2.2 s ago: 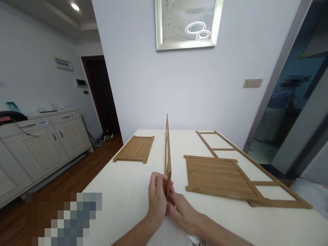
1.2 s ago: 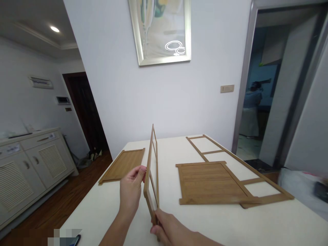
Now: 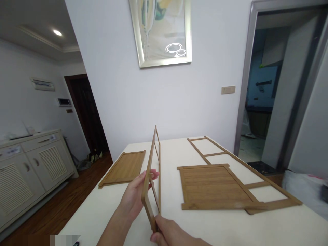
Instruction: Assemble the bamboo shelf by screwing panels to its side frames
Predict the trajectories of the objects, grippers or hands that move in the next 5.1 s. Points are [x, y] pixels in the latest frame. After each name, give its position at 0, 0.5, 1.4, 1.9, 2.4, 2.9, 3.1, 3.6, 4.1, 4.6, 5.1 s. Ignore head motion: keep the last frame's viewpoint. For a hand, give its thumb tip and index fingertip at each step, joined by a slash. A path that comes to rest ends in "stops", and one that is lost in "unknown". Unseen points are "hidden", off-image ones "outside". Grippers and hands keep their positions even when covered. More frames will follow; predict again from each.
bamboo shelf panel: [212, 187] [212, 187] [212, 187] [212, 187] [212, 187] [212, 187] [212, 187] [212, 187] [212, 187] [210, 188] [200, 179]
left hand: [147, 169]/[154, 170] [148, 170]/[151, 179] [148, 171]/[153, 180] [149, 172]/[154, 180] [148, 171]/[153, 179] [149, 172]/[153, 178] [147, 170]/[153, 178] [147, 171]/[153, 178] [148, 171]/[152, 179] [149, 172]/[153, 181] [145, 171]/[149, 177]
right hand: [155, 238]/[158, 236] [155, 240]/[158, 235] [154, 241]/[160, 236] [153, 240]/[159, 236] [153, 241]/[159, 234] [154, 239]/[158, 234] [154, 239]/[158, 234] [154, 240]/[159, 234] [166, 203]/[165, 206] [226, 172]/[232, 174] [223, 160]/[222, 166]

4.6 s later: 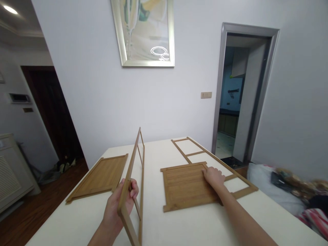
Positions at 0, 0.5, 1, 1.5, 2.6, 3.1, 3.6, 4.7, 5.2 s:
bamboo ladder-style side frame: [135, 176] [131, 176] [129, 175] [129, 175] [130, 174] [134, 175] [133, 175] [130, 176] [129, 175]
bamboo shelf panel: [190, 185] [181, 178] [175, 178] [174, 182] [171, 186] [168, 188] [173, 183] [179, 180] [176, 183]
left hand: [126, 178]/[131, 186] [122, 176]/[127, 182] [123, 177]/[127, 182] [122, 175]/[131, 177] [124, 175]/[127, 186] [124, 177]/[126, 187] [123, 177]/[133, 178] stops
right hand: [203, 169]/[208, 170] [200, 158]/[199, 164] [202, 153]/[200, 162] [203, 159]/[199, 165] [197, 175]/[198, 182] [195, 175]/[197, 180] [199, 173]/[200, 178] [201, 171]/[203, 177] [199, 173]/[199, 177]

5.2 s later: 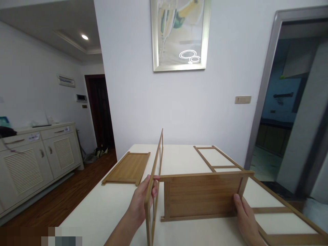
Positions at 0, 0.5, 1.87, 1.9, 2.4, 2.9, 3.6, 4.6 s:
left hand: [151, 173]/[159, 178] [151, 174]/[157, 179] [150, 173]/[157, 181] [149, 173]/[157, 180] [153, 174]/[158, 186] [151, 174]/[157, 178] [151, 173]/[158, 178] [152, 174]/[152, 180]

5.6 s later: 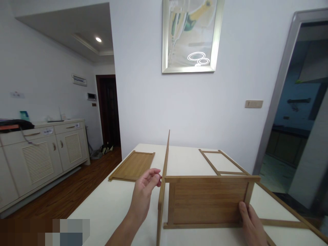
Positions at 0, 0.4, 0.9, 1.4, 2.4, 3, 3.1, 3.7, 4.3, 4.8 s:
bamboo shelf panel: [208, 202] [208, 202] [208, 203] [207, 202] [207, 202] [207, 202] [207, 202] [207, 203] [217, 204] [215, 209]
left hand: [159, 174]/[161, 173] [161, 174]/[159, 185] [162, 178]/[161, 177] [159, 171]/[159, 183] [160, 175]/[160, 175] [161, 173]/[161, 181] [161, 173]/[161, 182] [161, 173]/[161, 182] [166, 176]/[166, 183] [165, 178]/[163, 178]
right hand: [239, 201]/[241, 210] [239, 201]/[241, 210] [239, 202]/[242, 210] [238, 202]/[241, 210] [239, 202]/[242, 211] [239, 202]/[243, 211] [239, 202]/[244, 212] [212, 188]/[214, 181] [177, 183]/[171, 186] [175, 183]/[169, 186]

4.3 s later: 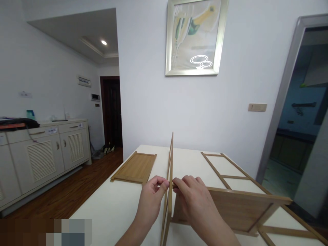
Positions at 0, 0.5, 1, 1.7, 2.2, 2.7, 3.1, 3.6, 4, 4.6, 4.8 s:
bamboo ladder-style side frame: [170, 180] [169, 179] [167, 179] [168, 179] [165, 180] [164, 179] [164, 178] [164, 179] [164, 179] [164, 182] [163, 183]
bamboo shelf panel: [221, 209] [219, 214] [217, 207] [220, 211] [221, 217] stops
left hand: [169, 179]/[169, 185] [168, 181]/[167, 180] [167, 177]/[167, 179] [167, 177]/[168, 184] [165, 177]/[163, 187] [166, 178]/[164, 187] [166, 179]/[165, 185] [167, 178]/[164, 186] [166, 176]/[164, 183] [166, 180]/[169, 187] [163, 186]/[165, 189]
right hand: [181, 186]/[175, 189] [179, 186]/[173, 189] [177, 185]/[170, 184] [177, 186]/[174, 185] [175, 187]/[173, 186] [174, 187]/[173, 187] [176, 186]/[174, 187] [176, 188]/[174, 189] [176, 186]/[174, 188] [181, 188]/[182, 182] [186, 189]/[186, 187]

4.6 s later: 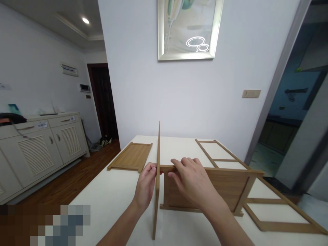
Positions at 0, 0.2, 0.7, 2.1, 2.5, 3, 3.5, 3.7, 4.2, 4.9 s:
metal screw: hidden hidden hidden hidden hidden hidden hidden outside outside [188, 244]
left hand: [157, 165]/[160, 170] [154, 170]/[157, 173] [150, 202]/[149, 205] outside outside outside outside outside outside [185, 241]/outside
right hand: [172, 171]/[172, 166] [176, 172]/[176, 170] [181, 175]/[178, 166] [198, 240]/[191, 239] outside outside outside outside outside outside

